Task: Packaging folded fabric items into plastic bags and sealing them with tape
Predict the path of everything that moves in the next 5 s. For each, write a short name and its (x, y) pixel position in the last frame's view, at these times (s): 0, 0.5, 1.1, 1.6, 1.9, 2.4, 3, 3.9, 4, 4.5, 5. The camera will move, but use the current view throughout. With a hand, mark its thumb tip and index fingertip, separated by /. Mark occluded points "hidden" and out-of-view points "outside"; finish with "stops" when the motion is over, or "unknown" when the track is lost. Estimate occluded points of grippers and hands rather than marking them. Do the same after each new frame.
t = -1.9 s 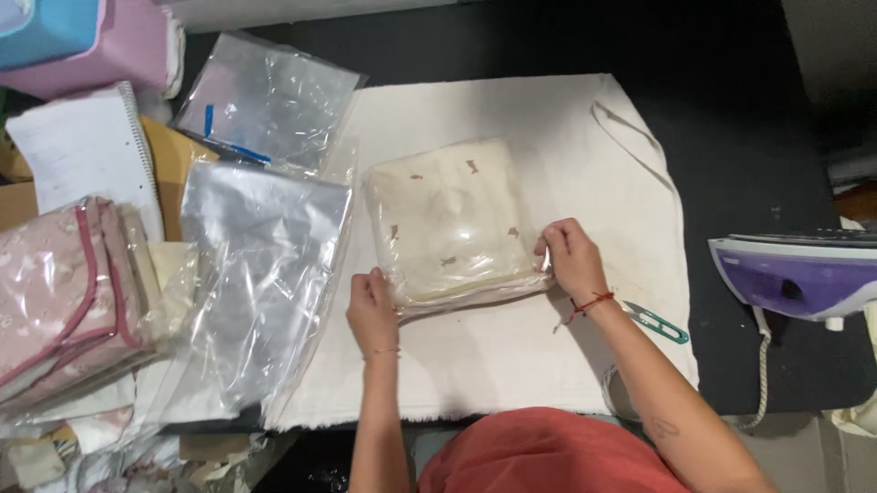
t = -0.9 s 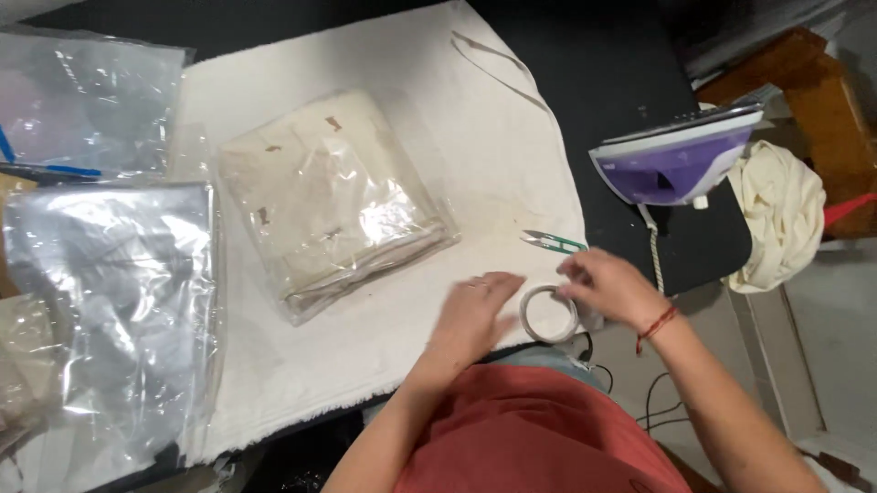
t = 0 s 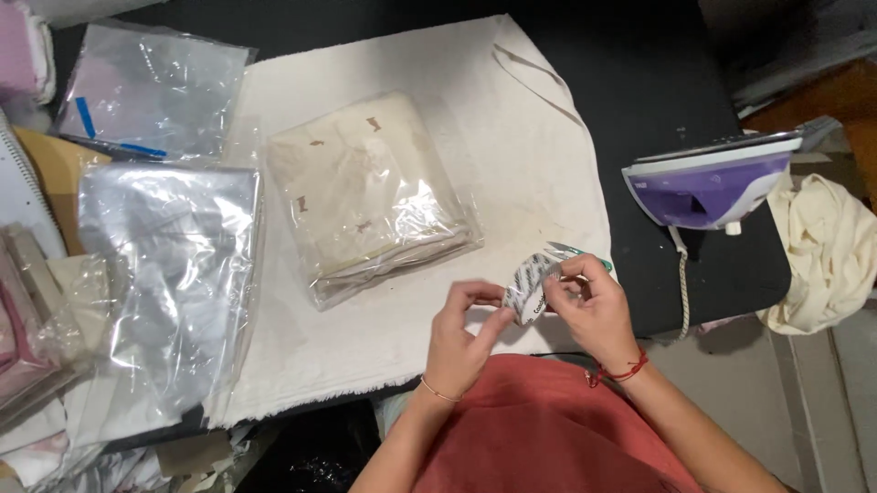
roll of clear tape with printed core: (537, 283) (517, 292) (526, 295) (523, 299) (522, 297) (525, 299) (522, 303) (524, 303) (525, 302) (514, 301) (519, 296)
left hand: (510, 309)/(502, 299) (504, 317)/(512, 315) (503, 321)/(516, 318) (494, 318)/(514, 313) (494, 318)/(512, 311) (496, 318)/(516, 312) (497, 321)/(510, 318) (499, 323)/(513, 320) (500, 322)/(515, 317) (498, 322)/(509, 314) (495, 318)/(505, 306)
right hand: (550, 285)/(559, 279) (509, 321)/(521, 253) (546, 264)/(505, 283) (542, 273)/(507, 277) (543, 265)/(495, 289) (546, 267)/(497, 297) (541, 271)/(495, 288) (540, 264)/(492, 291) (540, 263)/(489, 292) (533, 275)/(501, 279) (538, 264)/(484, 300)

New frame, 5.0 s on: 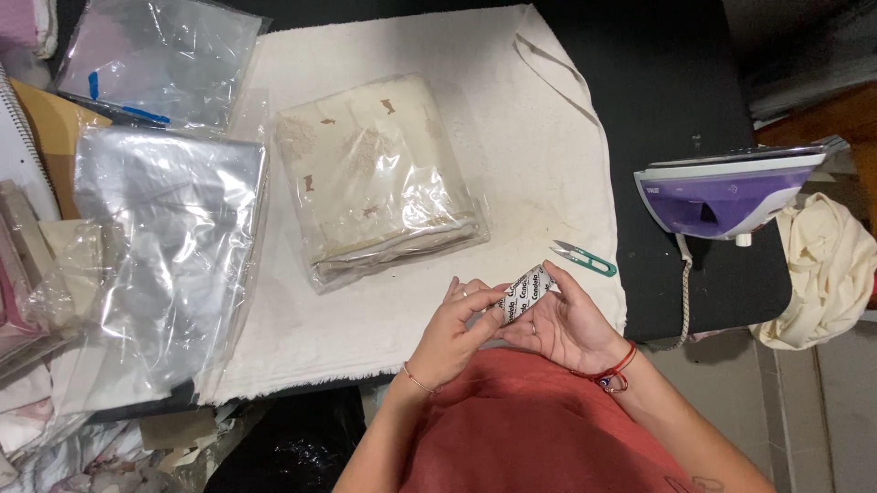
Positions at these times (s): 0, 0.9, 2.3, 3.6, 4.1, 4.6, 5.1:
left hand: (503, 313)/(513, 302) (505, 315)/(515, 298) (503, 298)/(512, 307) (493, 299)/(502, 291) (497, 288)/(494, 297) (502, 302)/(495, 310) (508, 307)/(521, 295)
right hand: (548, 262)/(491, 294) (555, 261)/(510, 287) (542, 263)/(510, 278) (538, 258)/(511, 276) (540, 266)/(519, 286) (521, 317)/(532, 267) (534, 297)/(527, 307)

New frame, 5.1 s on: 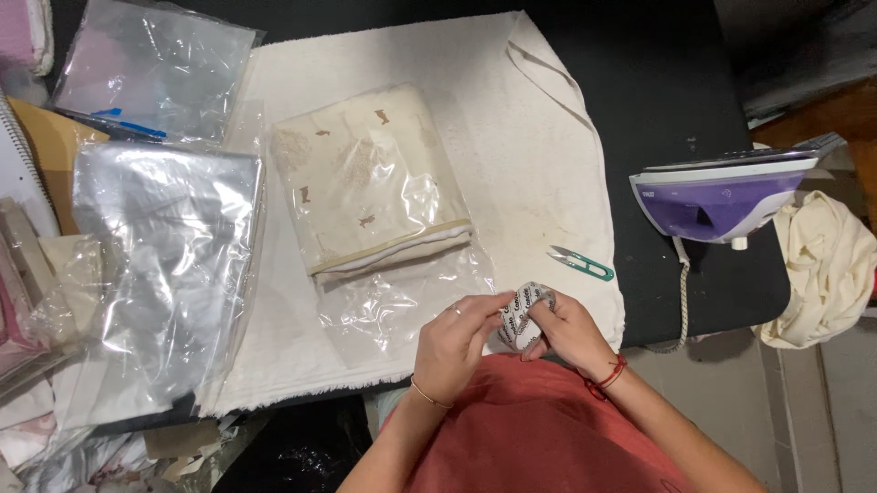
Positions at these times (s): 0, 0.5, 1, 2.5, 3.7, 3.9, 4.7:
roll of clear tape with printed core: (525, 316) (524, 325) (525, 324) (538, 327) (541, 297) (538, 297) (529, 312)
green thread snips: (582, 263) (582, 263) (582, 263) (582, 263) (588, 270) (597, 283) (598, 278)
left hand: (500, 317)/(513, 305) (503, 322)/(499, 322) (498, 319)/(498, 309) (547, 286)/(540, 289) (558, 272)/(549, 272) (560, 271)/(553, 271) (557, 260)/(553, 262)
right hand: (529, 304)/(522, 314) (530, 309)/(524, 323) (524, 306)/(529, 335) (543, 324)/(559, 350) (588, 282)/(593, 270) (606, 301)/(592, 293) (599, 286)/(597, 289)

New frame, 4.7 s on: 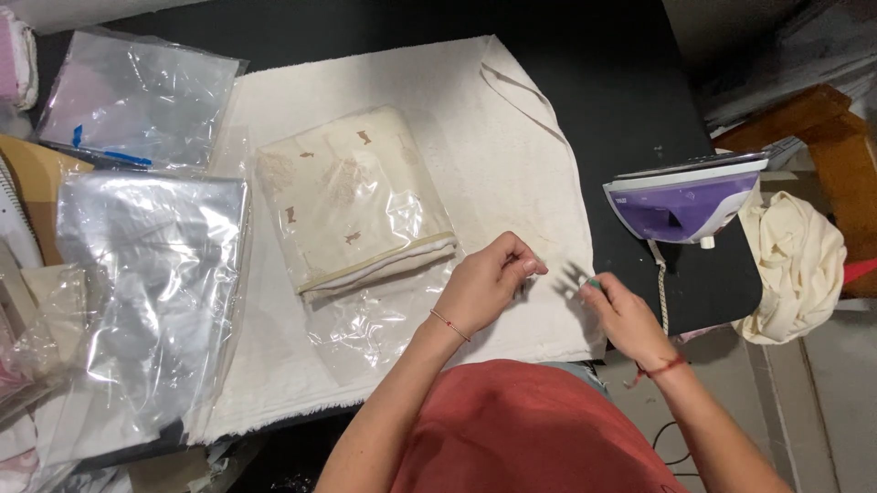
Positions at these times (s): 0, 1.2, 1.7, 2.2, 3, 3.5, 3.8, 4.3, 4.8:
cream folded fabric in clear plastic bag: (356, 204) (356, 204) (356, 204) (351, 205) (320, 202) (341, 200) (326, 196) (362, 194) (368, 263)
left hand: (538, 265)/(535, 267) (421, 276)/(427, 274) (308, 348)/(336, 322) (277, 287)/(289, 295) (241, 256)/(256, 278) (247, 254)/(261, 274) (244, 252)/(248, 266) (285, 199)/(278, 200) (214, 347)/(243, 365)
right hand: (582, 289)/(581, 293) (473, 297)/(475, 291) (478, 299)/(448, 287) (459, 227)/(461, 185) (350, 247)/(357, 232) (362, 233)/(356, 180) (332, 180)/(353, 155) (377, 180)/(416, 158) (317, 215)/(320, 196)

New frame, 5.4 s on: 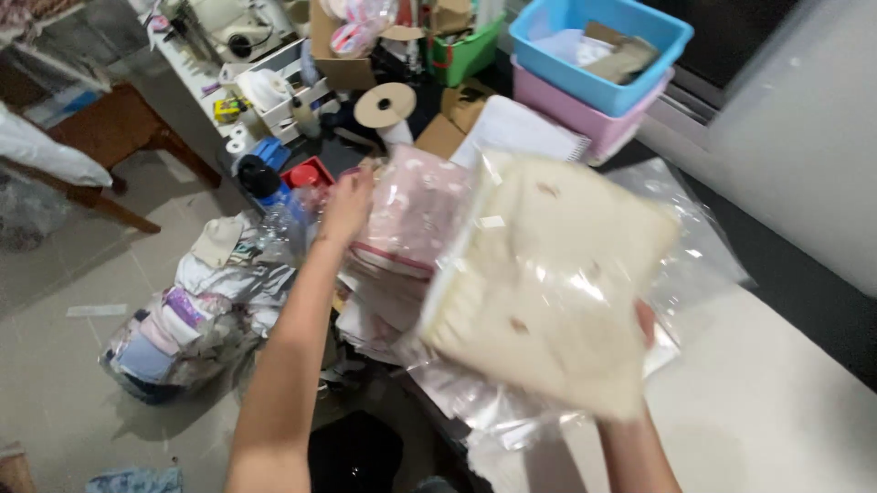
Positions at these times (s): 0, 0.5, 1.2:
cream folded fabric in clear plastic bag: (548, 281) (444, 216) outside
left hand: (372, 170)/(371, 182) (386, 151)/(390, 177) outside/(313, 459)
right hand: (562, 276)/(555, 261) (505, 204)/(486, 214) outside

